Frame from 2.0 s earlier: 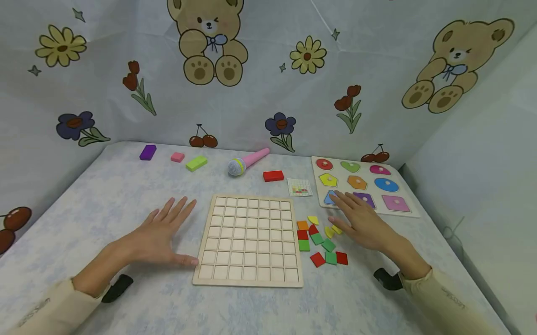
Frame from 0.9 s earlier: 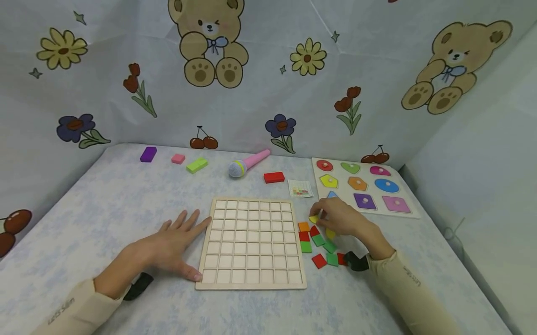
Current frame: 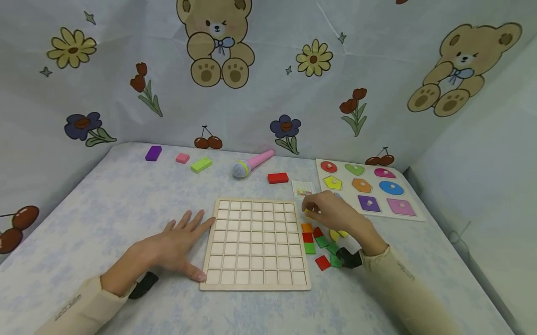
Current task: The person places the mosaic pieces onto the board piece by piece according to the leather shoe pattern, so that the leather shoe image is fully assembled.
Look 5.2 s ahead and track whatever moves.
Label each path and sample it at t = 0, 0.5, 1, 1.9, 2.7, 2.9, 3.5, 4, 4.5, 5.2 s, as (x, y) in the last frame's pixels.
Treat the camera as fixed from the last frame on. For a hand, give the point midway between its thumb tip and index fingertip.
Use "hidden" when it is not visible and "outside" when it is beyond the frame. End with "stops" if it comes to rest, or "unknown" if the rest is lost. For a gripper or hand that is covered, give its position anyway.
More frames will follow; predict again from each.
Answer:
yellow quarter-circle tile: (308, 212) (283, 215) (251, 221) (233, 236) stops
yellow quarter-circle tile: (334, 235) (334, 235) (334, 235) (334, 235) (334, 235) (334, 235) (334, 235) (333, 234) (334, 228) (298, 225)
right hand: (307, 216) (285, 215) (255, 220) (235, 234) (242, 243) (255, 239) (332, 234) (333, 237) (333, 231) (298, 224)

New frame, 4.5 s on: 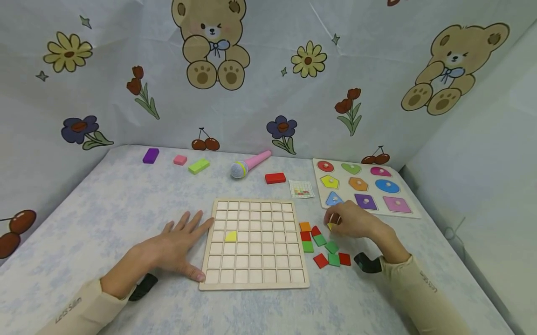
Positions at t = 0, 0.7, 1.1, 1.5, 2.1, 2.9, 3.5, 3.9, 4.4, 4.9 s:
yellow quarter-circle tile: (331, 226) (295, 223) (264, 228) (255, 234) (254, 239) stops
yellow square tile: (341, 230) (341, 230) (341, 230) (341, 230) (341, 230) (341, 230) (341, 230) (343, 230) (338, 228) (313, 224)
right hand: (330, 230) (295, 223) (266, 227) (256, 233) (260, 242) (309, 237) (334, 233) (344, 234) (341, 230) (316, 229)

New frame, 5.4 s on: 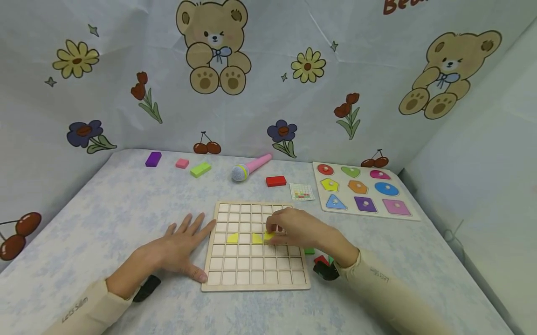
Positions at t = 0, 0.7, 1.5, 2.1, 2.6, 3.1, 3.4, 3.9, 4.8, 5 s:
yellow square tile: (268, 236) (244, 249) stops
orange square tile: (305, 229) (305, 229) (305, 229) (305, 229) (306, 229) (305, 228) (299, 223) (257, 228) (232, 250) (232, 251)
right hand: (271, 242) (247, 255) (276, 242) (307, 226) (310, 230) (310, 226) (300, 220) (261, 227) (237, 250) (237, 252)

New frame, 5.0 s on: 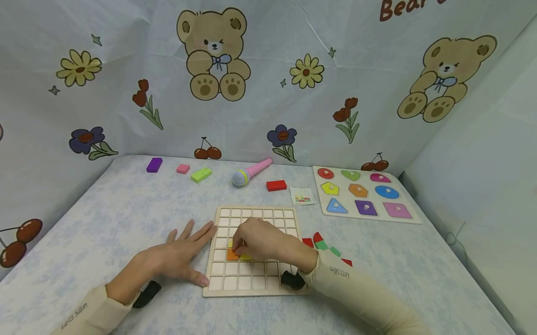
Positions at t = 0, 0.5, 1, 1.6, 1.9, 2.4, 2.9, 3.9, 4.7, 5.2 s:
green square tile: (321, 245) (321, 245) (321, 245) (321, 245) (321, 245) (321, 245) (321, 245) (323, 244) (283, 243) (235, 263)
right hand: (238, 256) (238, 258) (238, 260) (280, 253) (299, 247) (312, 254) (313, 258) (323, 250) (281, 251) (232, 274)

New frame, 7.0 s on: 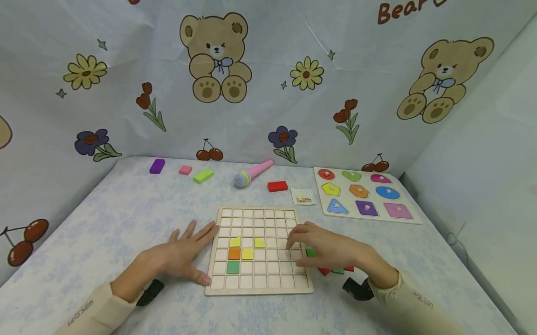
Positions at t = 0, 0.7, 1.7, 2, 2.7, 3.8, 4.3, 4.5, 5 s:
red square tile: (325, 271) (324, 267) (270, 260) (256, 269) (244, 267) stops
right hand: (295, 261) (327, 272) (274, 267) (259, 276) (250, 274) (309, 236) (313, 238) (315, 238) (311, 232)

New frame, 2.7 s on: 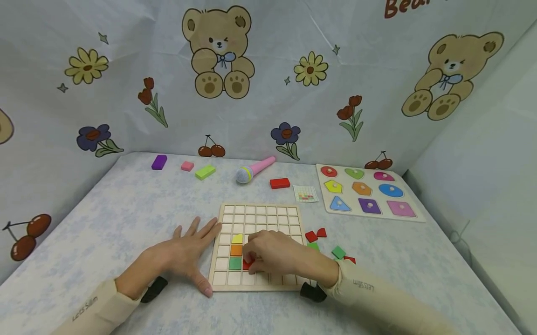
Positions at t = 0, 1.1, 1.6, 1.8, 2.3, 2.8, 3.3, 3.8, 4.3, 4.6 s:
red square tile: (311, 236) (311, 236) (311, 237) (312, 236) (308, 229) (286, 240) (267, 263) (263, 264) stops
right hand: (252, 272) (311, 234) (316, 236) (317, 236) (313, 230) (292, 243) (275, 263) (270, 266) (268, 269) (271, 272)

